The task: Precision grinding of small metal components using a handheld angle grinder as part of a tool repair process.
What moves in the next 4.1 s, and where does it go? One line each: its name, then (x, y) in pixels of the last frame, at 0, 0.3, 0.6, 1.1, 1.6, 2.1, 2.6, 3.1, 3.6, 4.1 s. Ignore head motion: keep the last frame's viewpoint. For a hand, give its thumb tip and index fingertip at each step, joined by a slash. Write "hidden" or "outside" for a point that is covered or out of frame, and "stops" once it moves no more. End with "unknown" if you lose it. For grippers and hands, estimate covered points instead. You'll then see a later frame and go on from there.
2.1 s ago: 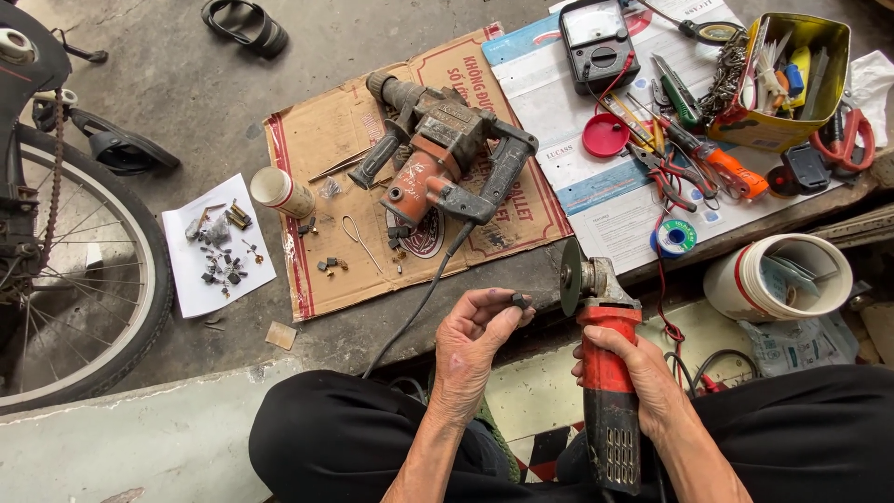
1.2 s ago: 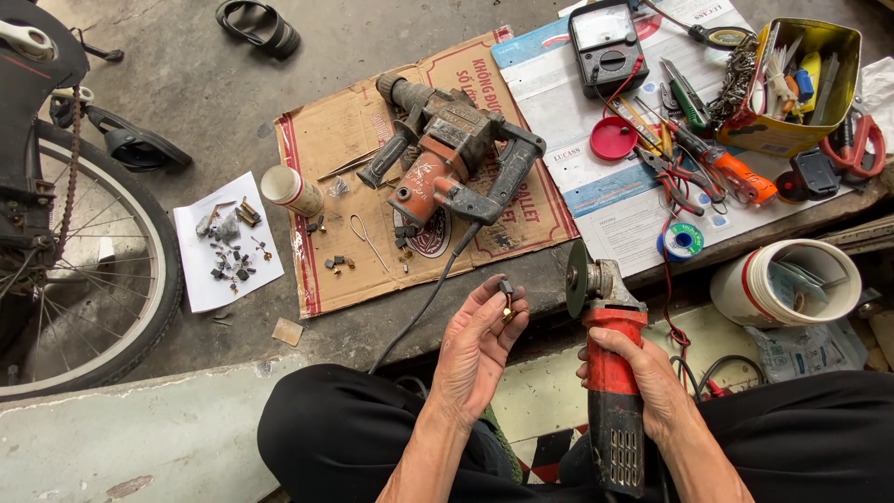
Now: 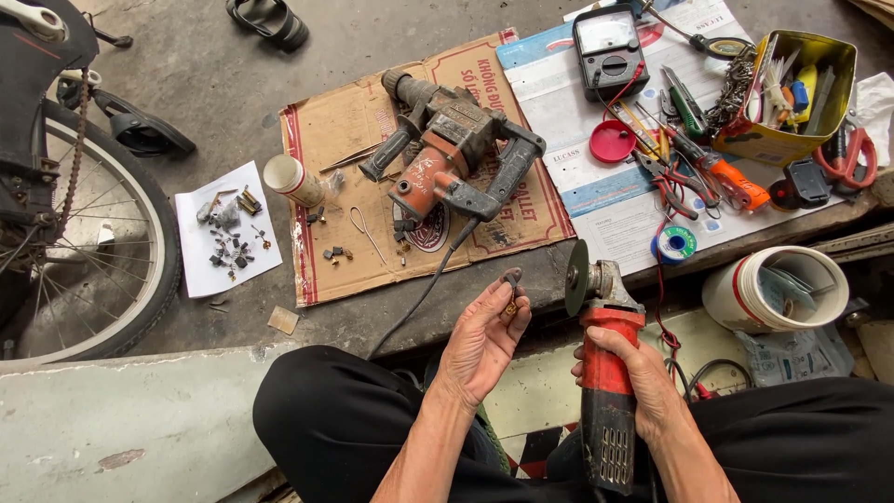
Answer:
small carbon brush with brass cap: (511, 289) (511, 291) (516, 302) (503, 298) (505, 302) (507, 297) (517, 297) (553, 316) (556, 319) (557, 334)
left hand: (503, 291)/(513, 277) (507, 293)/(507, 276) (515, 294)/(512, 274) (516, 305)/(505, 275) (494, 295)/(507, 279) (496, 291)/(509, 283) (508, 301)/(511, 284) (556, 325)/(546, 302) stops
right hand: (597, 333)/(588, 334) (597, 333)/(588, 332) (596, 331)/(587, 330) (595, 331)/(587, 329) (593, 330)/(584, 330) (591, 330)/(584, 328) (611, 321)/(590, 314) (621, 311)/(594, 312) stops

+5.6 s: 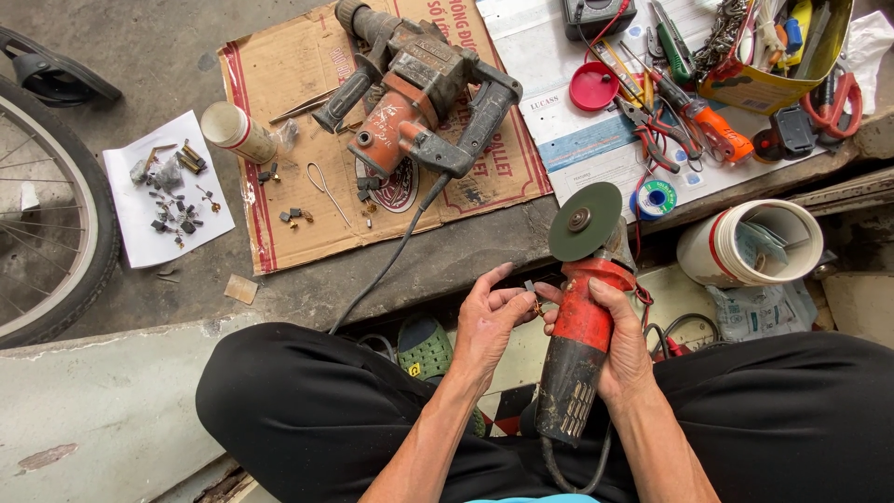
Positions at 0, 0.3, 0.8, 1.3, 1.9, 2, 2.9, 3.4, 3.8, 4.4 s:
red and black angle grinder: (581, 323) (582, 323) (581, 321) (579, 319) (575, 334) (576, 335) (575, 345) stops
small carbon brush with brass cap: (532, 293) (531, 291) (531, 290) (531, 296) (509, 257) (503, 257) (526, 250) (506, 252) (517, 256) (521, 254)
left hand: (531, 294)/(507, 266) (528, 294)/(521, 274) (516, 279)/(527, 274) (524, 287)/(523, 278) (495, 247)/(502, 233) (496, 248)/(502, 232) (520, 244)/(523, 232) (500, 246)/(504, 234) (517, 244)/(520, 236) (521, 241)/(523, 233)
right hand: (595, 278)/(569, 282) (595, 278)/(569, 282) (595, 276)/(570, 281) (593, 275)/(570, 281) (571, 299)/(554, 296) (573, 299)/(556, 296) (562, 310)/(553, 308) (561, 309)/(552, 308) (559, 312)/(551, 309) (555, 314)/(549, 310)

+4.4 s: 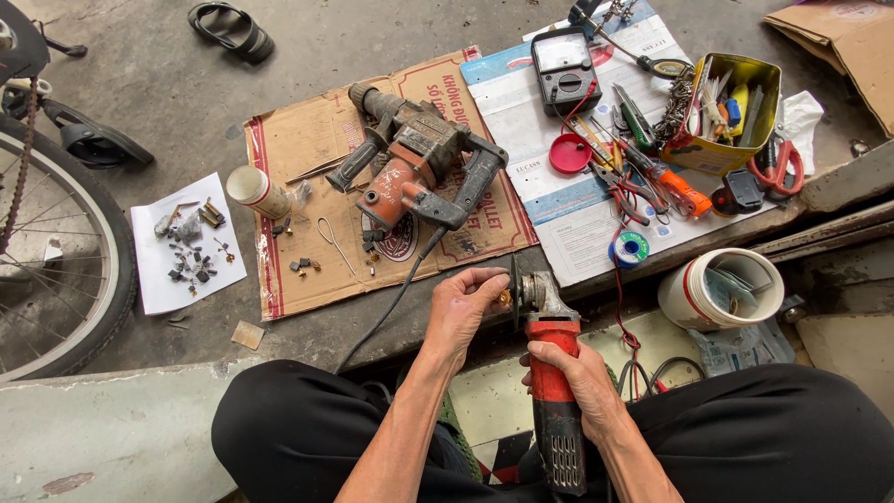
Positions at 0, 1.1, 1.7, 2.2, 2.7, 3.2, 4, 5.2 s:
small carbon brush with brass cap: (506, 293) (508, 294) (494, 283) (476, 287) (471, 286) (487, 286) (493, 287) (479, 298)
left hand: (506, 282)/(508, 275) (505, 281)/(506, 275) (488, 277)/(492, 271) (460, 289)/(468, 275) (463, 292)/(465, 277) (480, 286)/(481, 273) (490, 282)/(482, 260) (468, 298)/(475, 281)

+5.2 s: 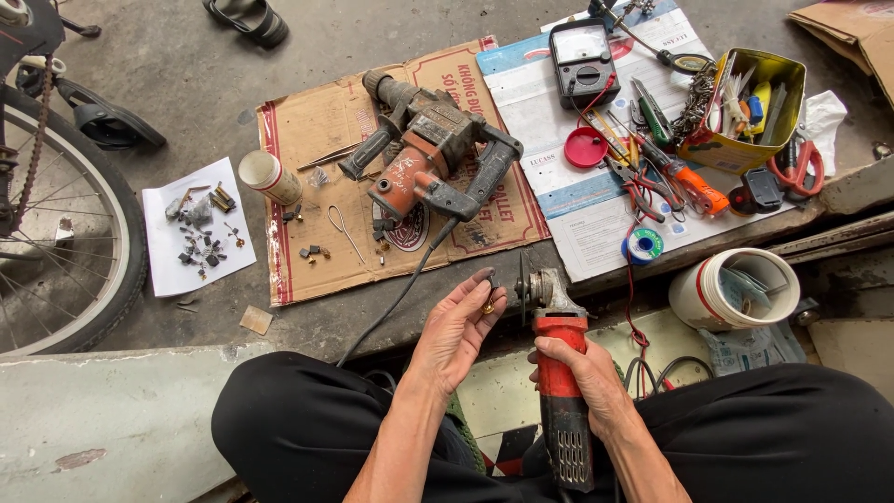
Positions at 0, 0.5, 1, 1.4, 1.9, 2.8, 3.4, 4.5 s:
left hand: (482, 288)/(489, 272) (499, 277)/(498, 264) (506, 277)/(503, 264) (510, 280)/(507, 265) (489, 286)/(493, 270) (496, 280)/(497, 267) (506, 278)/(499, 257) (478, 302)/(481, 285)

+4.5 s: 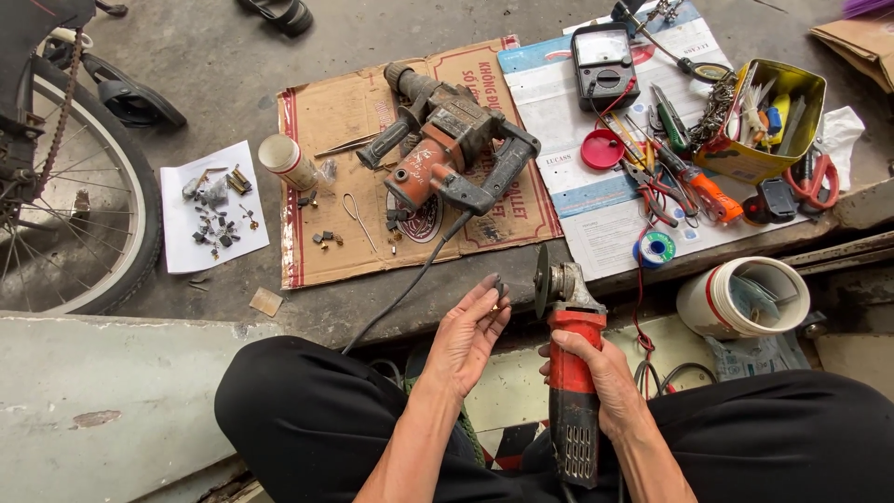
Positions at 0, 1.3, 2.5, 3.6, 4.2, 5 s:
small carbon brush with brass cap: (499, 292) (524, 266) (513, 268) (519, 271) stops
left hand: (491, 295)/(495, 279) (519, 269)/(520, 256) (510, 270)/(509, 252) (519, 274)/(518, 259) (520, 273)/(520, 259) (520, 280)/(521, 264)

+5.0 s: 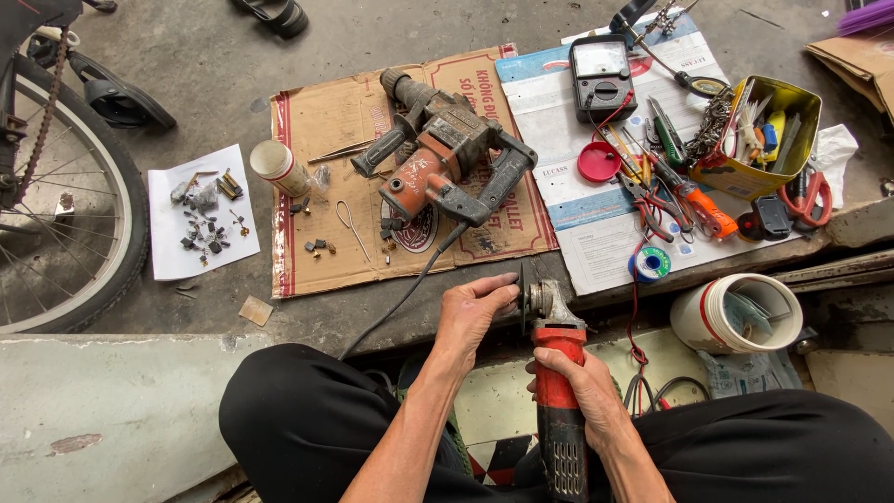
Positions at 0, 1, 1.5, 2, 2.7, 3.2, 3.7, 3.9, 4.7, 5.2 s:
small carbon brush with brass cap: (515, 288) (512, 288) (516, 283) (508, 284) (506, 280) (502, 280) (494, 280) (498, 287) (503, 279) (506, 280)
left hand: (515, 294)/(515, 277) (511, 292)/(510, 276) (516, 287)/(515, 271) (498, 289)/(504, 272) (496, 284)/(503, 273) (499, 286)/(496, 270) (489, 280)/(494, 273) (489, 280)/(498, 272) (491, 276)/(503, 270) (497, 278)/(506, 277)

